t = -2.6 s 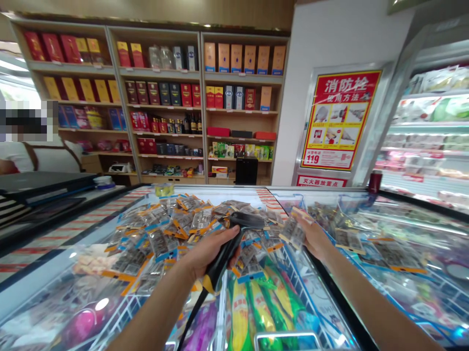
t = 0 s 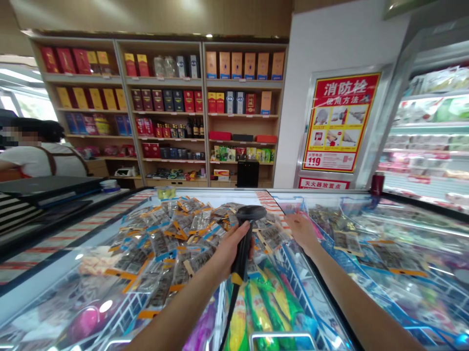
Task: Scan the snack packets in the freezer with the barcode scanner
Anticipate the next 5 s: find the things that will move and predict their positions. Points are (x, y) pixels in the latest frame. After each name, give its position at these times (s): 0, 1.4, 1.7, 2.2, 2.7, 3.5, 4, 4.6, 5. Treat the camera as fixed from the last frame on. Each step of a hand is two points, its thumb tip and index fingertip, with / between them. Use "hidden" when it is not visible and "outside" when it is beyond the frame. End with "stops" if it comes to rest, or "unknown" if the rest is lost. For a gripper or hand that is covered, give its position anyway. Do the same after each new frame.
black and yellow barcode scanner: (244, 237) (296, 253) (300, 258) (365, 237) (416, 247) (380, 247) (359, 255) (352, 264) (363, 266)
clear snack packet: hidden (239, 210) (238, 210) (283, 221) (307, 225) stops
left hand: (248, 222)/(252, 234) (240, 213)/(240, 213) (238, 211)/(240, 212) (279, 224)/(279, 220) (309, 236)/(304, 224) (276, 222)/(271, 218) (268, 211)/(268, 209) (272, 217)/(270, 215) (276, 215)/(273, 212)
right hand: (282, 218)/(283, 217) (286, 240)/(287, 255) (291, 241)/(289, 251) (354, 225)/(352, 228) (402, 234)/(400, 236) (369, 233)/(366, 236) (348, 238)/(347, 246) (340, 244)/(341, 256) (349, 246)/(349, 258)

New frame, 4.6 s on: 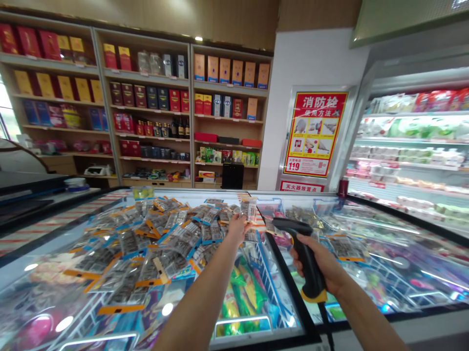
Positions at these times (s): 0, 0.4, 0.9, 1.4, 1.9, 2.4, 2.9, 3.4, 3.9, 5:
black and yellow barcode scanner: (303, 253) (311, 255) (343, 245) (380, 255) (380, 249) (322, 239) (315, 251) (317, 260) (317, 259) (357, 246)
clear snack packet: (250, 212) (252, 209) (263, 213) (273, 217) (302, 225) hidden hidden hidden hidden hidden
clear snack packet with blue edge: hidden hidden (242, 234) (242, 234) (242, 234) (237, 236) (252, 218) (251, 216) (250, 216) (284, 230)
right hand: (296, 237)/(296, 248) (303, 238)/(302, 248) (336, 233)/(335, 238) (371, 243)/(367, 245) (370, 237)/(367, 238) (317, 229)/(315, 233) (309, 240)/(307, 250) (308, 246)/(305, 253) (309, 246)/(303, 250) (351, 236)/(346, 237)

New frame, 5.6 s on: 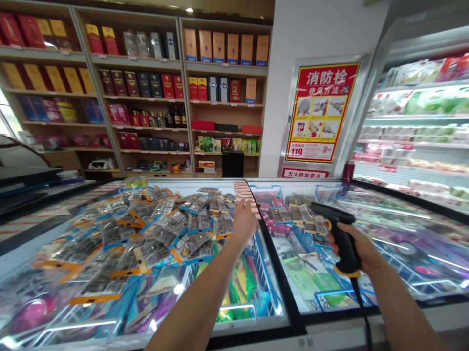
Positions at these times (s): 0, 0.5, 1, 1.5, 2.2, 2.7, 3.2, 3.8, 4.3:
black and yellow barcode scanner: (341, 237) (314, 237) (298, 245) (295, 249) (325, 237) (363, 243) (359, 241) (317, 240) (309, 238)
clear snack packet with orange edge: (224, 227) (229, 226) (238, 212) (239, 209) (261, 211) (278, 213) (296, 215) (287, 224) hidden
left hand: (252, 213)/(251, 201) (231, 226)/(223, 218) (238, 215)/(239, 210) (238, 210)/(239, 205) (258, 214)/(258, 207) unknown
right hand: (336, 226)/(329, 227) (309, 225)/(306, 232) (289, 231)/(285, 238) (286, 235)/(284, 240) (318, 224)/(315, 230) (354, 230)/(348, 231) (352, 229)/(346, 230) (311, 227)/(309, 233) (304, 226)/(300, 232)

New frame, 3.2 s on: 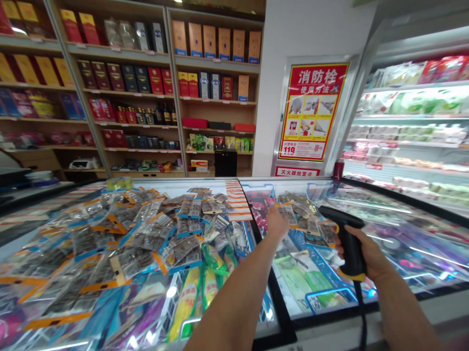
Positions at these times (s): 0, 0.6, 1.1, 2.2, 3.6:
black and yellow barcode scanner: (349, 241) (308, 241) (300, 240) (296, 243) (290, 250)
clear snack packet with orange edge: (287, 215) (278, 226) hidden hidden hidden
clear snack packet with orange edge: hidden hidden (218, 227) (238, 222) (226, 210)
left hand: (284, 218)/(280, 207) (204, 231)/(206, 220) (221, 218)/(224, 214) (233, 225)/(232, 218) (229, 204)/(228, 202)
right hand: (343, 229)/(337, 230) (302, 228)/(300, 235) (295, 227)/(291, 234) (290, 230)/(287, 241) (283, 236)/(279, 243)

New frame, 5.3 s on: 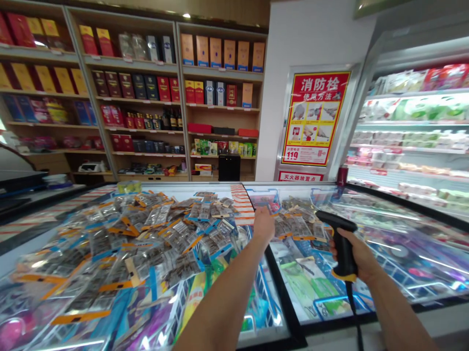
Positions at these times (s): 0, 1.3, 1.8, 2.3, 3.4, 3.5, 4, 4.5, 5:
black and yellow barcode scanner: (342, 243) (295, 247) (288, 251) (290, 256) (291, 254) (292, 248) (300, 241) (325, 236) (343, 240)
clear snack packet with blue edge: hidden (242, 239) (239, 210) (236, 208) (237, 209) (236, 208) (236, 209) (248, 213) (278, 221)
right hand: (335, 232)/(331, 235) (288, 233)/(287, 241) (281, 238)/(280, 248) (283, 241)/(281, 249) (282, 237)/(280, 246) (283, 232)/(282, 243) (288, 227)/(289, 240) (317, 223)/(314, 227) (334, 227)/(333, 232)

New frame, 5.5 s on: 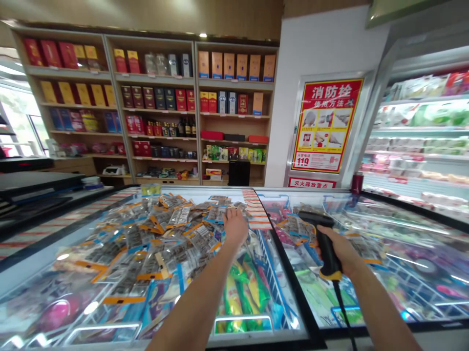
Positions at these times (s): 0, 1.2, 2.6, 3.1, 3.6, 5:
black and yellow barcode scanner: (324, 242) (302, 249) (324, 245) (367, 249) (342, 243) (306, 247)
clear snack packet: hidden (250, 227) (252, 214) (297, 225) hidden hidden
left hand: (245, 221)/(243, 212) (247, 229)/(242, 222) (249, 216)/(247, 214) (292, 227)/(290, 224) (265, 223)/(263, 213) (245, 219)/(244, 218)
right hand: (317, 228)/(316, 237) (293, 233)/(293, 243) (317, 232)/(315, 241) (356, 235)/(355, 243) (334, 230)/(333, 238) (298, 233)/(297, 243)

